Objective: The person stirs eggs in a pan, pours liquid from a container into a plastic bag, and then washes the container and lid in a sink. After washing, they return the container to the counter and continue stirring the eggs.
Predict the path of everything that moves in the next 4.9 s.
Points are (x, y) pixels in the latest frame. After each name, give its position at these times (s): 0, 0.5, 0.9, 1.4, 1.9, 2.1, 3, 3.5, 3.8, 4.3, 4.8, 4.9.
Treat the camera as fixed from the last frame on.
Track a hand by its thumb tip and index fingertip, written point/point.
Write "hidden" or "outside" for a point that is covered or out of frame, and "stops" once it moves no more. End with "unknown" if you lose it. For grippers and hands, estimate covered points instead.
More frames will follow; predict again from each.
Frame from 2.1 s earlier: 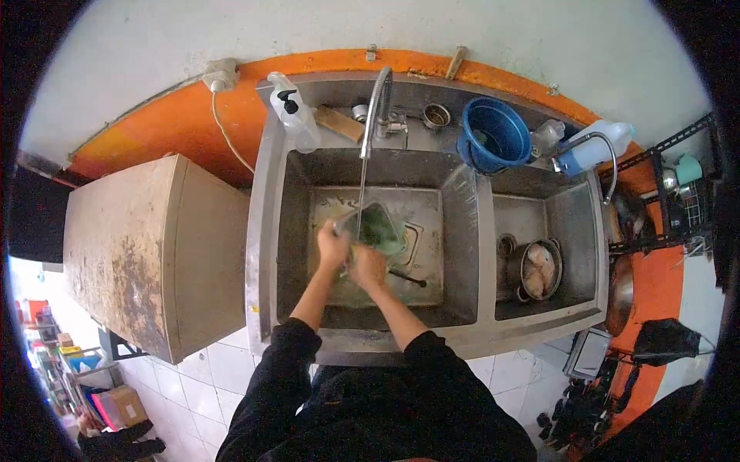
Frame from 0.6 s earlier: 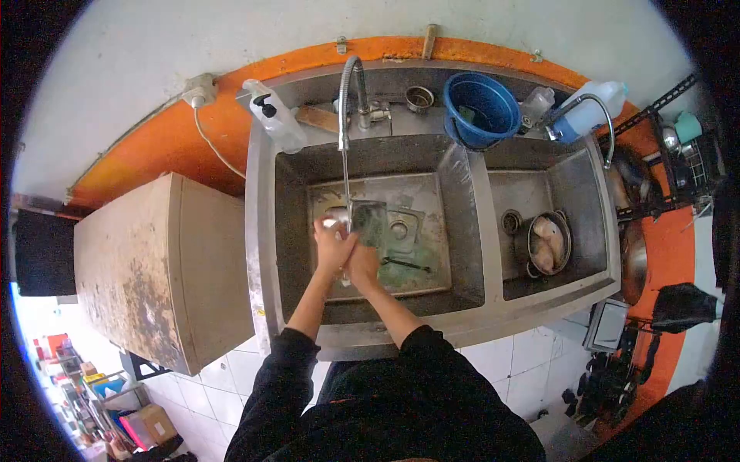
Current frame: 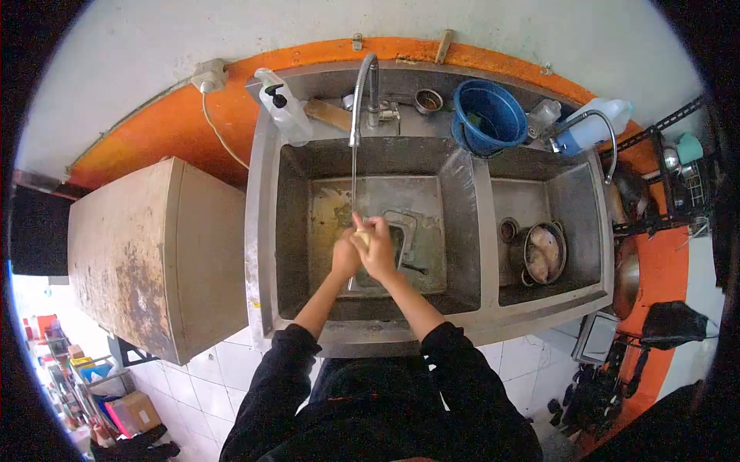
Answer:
square steel container: (379, 254) (376, 274) (376, 256) (385, 266) (384, 270) (385, 271) (382, 260) (389, 262) (386, 245) (389, 274) (375, 282) (376, 277)
yellow sponge: (362, 238) (400, 258) (424, 272) (423, 293) (420, 300) (423, 301) (424, 282) (362, 247) (374, 270) (382, 227) (365, 244) (376, 235)
left hand: (365, 240)/(361, 234) (361, 252)/(356, 238) (350, 240)/(350, 232) (358, 225)/(363, 228) (352, 230)/(356, 235) (354, 231)/(357, 235) (355, 265)/(356, 256) (368, 267)/(361, 255) (360, 268)/(368, 253) (363, 272)/(368, 254) (353, 275)/(359, 262) (352, 274)/(357, 261)
right hand: (352, 239)/(356, 227) (366, 213)/(368, 209) (409, 243)/(417, 248) (411, 261)/(420, 260) (411, 264)/(418, 262) (414, 265)/(419, 264) (425, 241)/(434, 241) (362, 246)/(379, 239) (379, 256)/(379, 251) (382, 232)/(386, 222) (373, 247)/(372, 237) (374, 241)/(375, 231)

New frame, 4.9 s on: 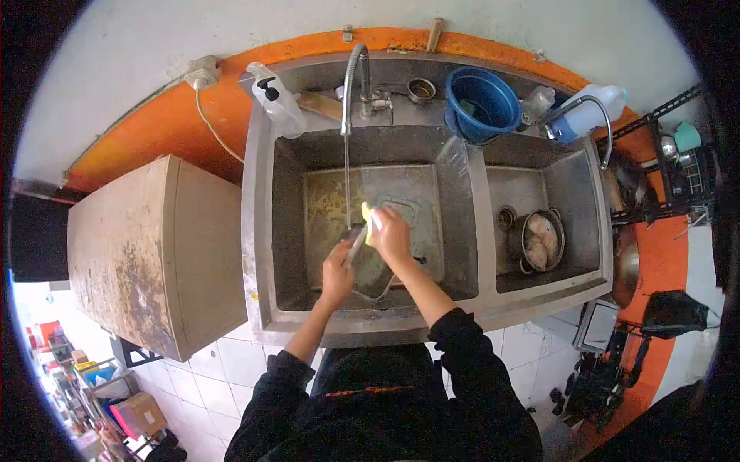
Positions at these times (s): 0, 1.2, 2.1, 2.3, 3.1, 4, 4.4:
square steel container: (372, 266) (362, 251) (349, 229) (356, 236) (342, 218) (324, 216) (296, 247)
yellow sponge: (370, 223) (356, 228) (340, 257) (338, 254) (333, 238) (333, 235) (363, 240)
left hand: (348, 263)/(353, 249) (335, 257)/(335, 244) (324, 238)/(323, 231) (329, 241)/(328, 238) (320, 216)/(320, 206) (309, 210)/(305, 210) (328, 227)/(327, 227)
right hand: (369, 229)/(369, 219) (360, 221)/(360, 219) (330, 258)/(332, 250) (328, 246)/(323, 242) (313, 255)/(321, 235) (322, 248)/(326, 232) (332, 250)/(330, 245)

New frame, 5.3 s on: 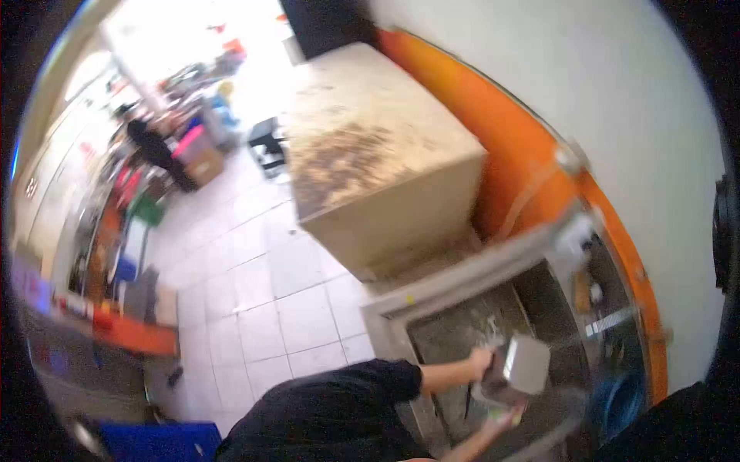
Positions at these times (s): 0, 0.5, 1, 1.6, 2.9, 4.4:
square steel container: (517, 367) (499, 372) (493, 333) stops
square steel lid: (502, 381) (502, 381) (502, 381) (487, 380) (513, 338) (484, 331)
small black ladle: (468, 398) (468, 398) (468, 398) (468, 398) (468, 398) (445, 379)
yellow sponge: (499, 417) (521, 360) (501, 380) (492, 389) (514, 334) (441, 390)
left hand: (496, 342)/(495, 351) (498, 362)/(491, 358) (467, 349)/(474, 347) (468, 386)/(475, 370) (492, 347)/(498, 339) (465, 325)/(463, 317)
right hand: (521, 404)/(517, 396) (521, 354)/(518, 351) (498, 374)/(508, 382) (488, 389)/(501, 388) (513, 336)/(524, 337) (439, 396)/(446, 391)

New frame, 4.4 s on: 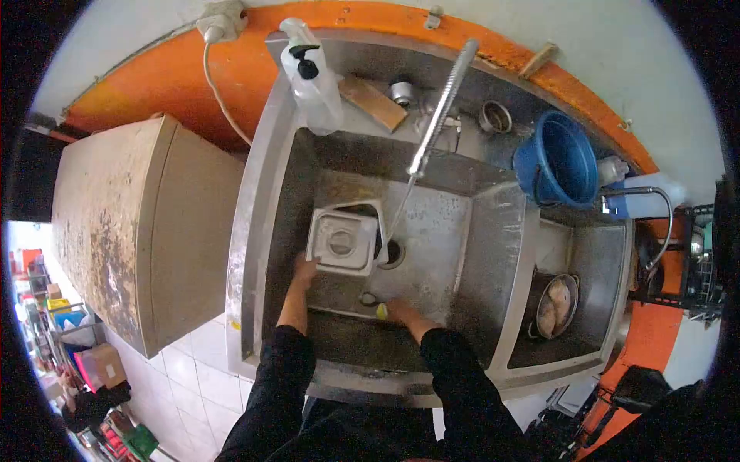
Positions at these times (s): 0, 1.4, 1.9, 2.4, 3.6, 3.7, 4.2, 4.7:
small black ladle: (372, 301) (356, 303) (361, 287) (357, 316) (371, 245) (341, 229) (349, 236) (362, 243)
yellow sponge: (383, 311) (384, 255) (530, 194) (554, 160) stops
left hand: (320, 260)/(313, 253) (376, 283)/(379, 288) (378, 257)/(350, 244) (354, 257)/(376, 261) (361, 229)/(371, 216) (359, 231)/(369, 217) (366, 242)/(368, 227) (366, 238)/(374, 232)
right hand: (387, 319)/(387, 307) (391, 265)/(386, 260) (576, 207)/(552, 199) (362, 234)/(357, 243) (369, 211)/(358, 222) (364, 226)/(356, 235) (383, 186)/(371, 182) (359, 279)/(371, 256)

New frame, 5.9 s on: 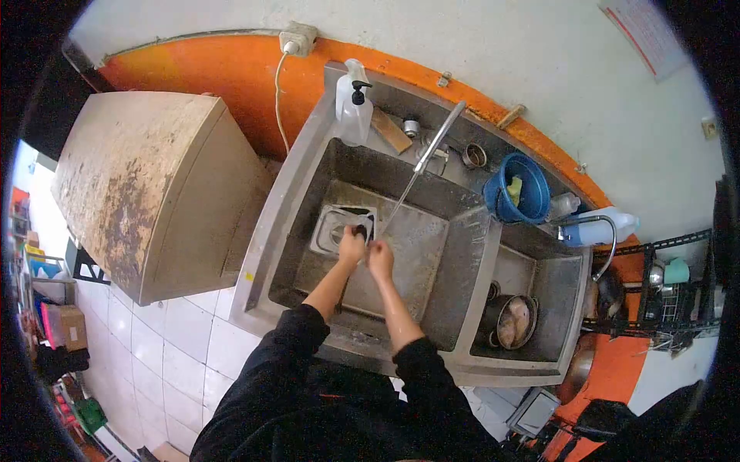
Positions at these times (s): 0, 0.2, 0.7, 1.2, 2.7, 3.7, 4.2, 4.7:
square steel lid: (340, 233) (340, 233) (340, 233) (340, 233) (366, 247) (358, 247) (369, 223) (376, 255)
small black ladle: (350, 267) (359, 276) (358, 241) (360, 269) (315, 245) (304, 303) (314, 279) (324, 253)
left hand: (364, 232)/(358, 226) (383, 228)/(369, 219) (369, 216)/(365, 214) (374, 225)/(364, 220) (337, 239)/(321, 235) (328, 248)/(334, 256) (365, 239)/(363, 235) (350, 250)/(337, 237)
right hand: (369, 241)/(365, 246) (373, 220)/(366, 223) (360, 229)/(358, 235) (387, 223)/(367, 218) (382, 265)/(379, 262) (385, 254)/(382, 253) (369, 233)/(381, 226) (394, 267)/(385, 264)

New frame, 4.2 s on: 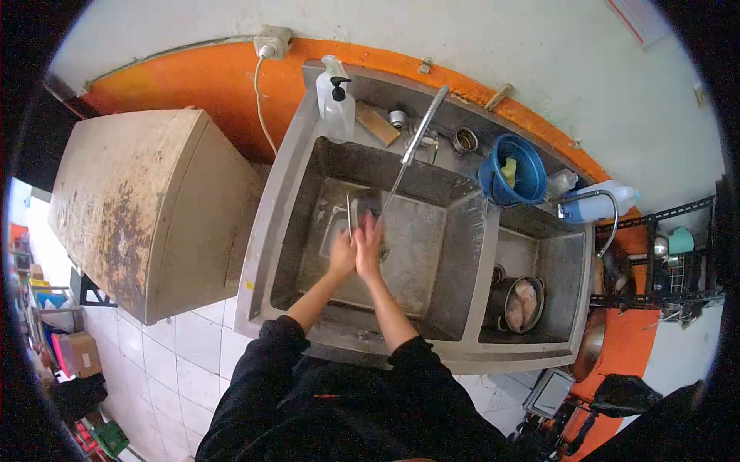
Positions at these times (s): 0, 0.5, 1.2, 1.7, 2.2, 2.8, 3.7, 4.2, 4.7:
square steel container: (339, 232) (339, 232) (339, 232) (339, 232) (339, 232) (339, 232) (348, 230) (342, 245) (366, 239)
square steel lid: (363, 219) (374, 250) (349, 244) (382, 251) (349, 233) (350, 244) (359, 226) (293, 219) (262, 232)
small black ladle: (312, 282) (320, 255) (312, 296) (353, 279) (342, 265) (323, 301) (336, 277) (268, 264) (239, 296)
left hand: (360, 236)/(358, 233) (346, 249)/(331, 237) (328, 245)/(330, 236) (363, 235)/(342, 231) (347, 236)/(349, 225) (330, 246)/(332, 237) (371, 255)/(375, 244) (284, 251)/(277, 239) (251, 262)/(240, 254)
right hand: (364, 230)/(375, 221) (393, 261)/(384, 259) (368, 250)/(380, 229) (393, 274)/(398, 260) (362, 239)/(368, 221) (360, 216)/(367, 228) (360, 266)/(362, 258) (352, 253)/(352, 250) (397, 254)/(390, 253)

